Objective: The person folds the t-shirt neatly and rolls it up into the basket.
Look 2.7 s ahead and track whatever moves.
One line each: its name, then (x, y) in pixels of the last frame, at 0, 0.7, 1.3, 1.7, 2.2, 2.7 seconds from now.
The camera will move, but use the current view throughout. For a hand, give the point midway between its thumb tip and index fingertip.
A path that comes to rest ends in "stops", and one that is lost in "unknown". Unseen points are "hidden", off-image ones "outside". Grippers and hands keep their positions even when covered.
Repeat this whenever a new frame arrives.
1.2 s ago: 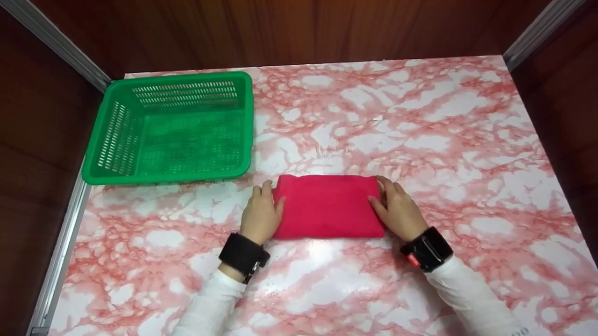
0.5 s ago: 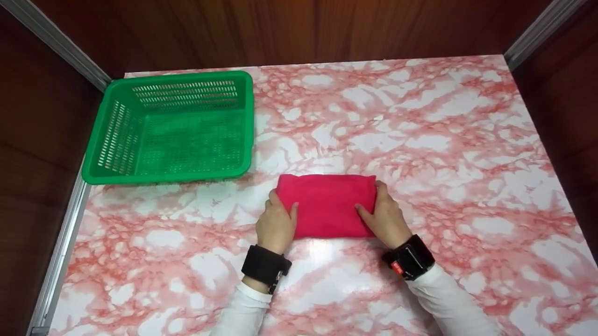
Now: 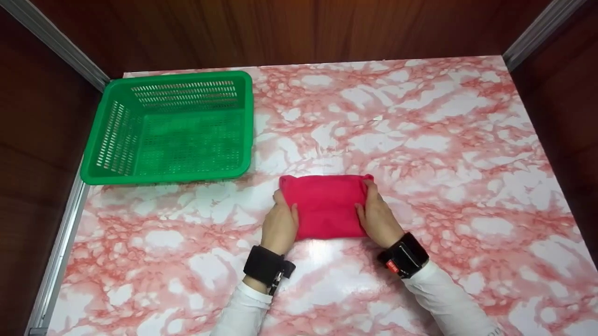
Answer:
folded red t-shirt: (327, 206) (285, 183) (211, 136) (194, 130) (194, 141) hidden
left hand: (293, 195) (243, 173) (176, 122) (173, 114) (171, 124) unknown
right hand: (364, 189) (334, 159) (254, 117) (219, 113) (220, 135) unknown

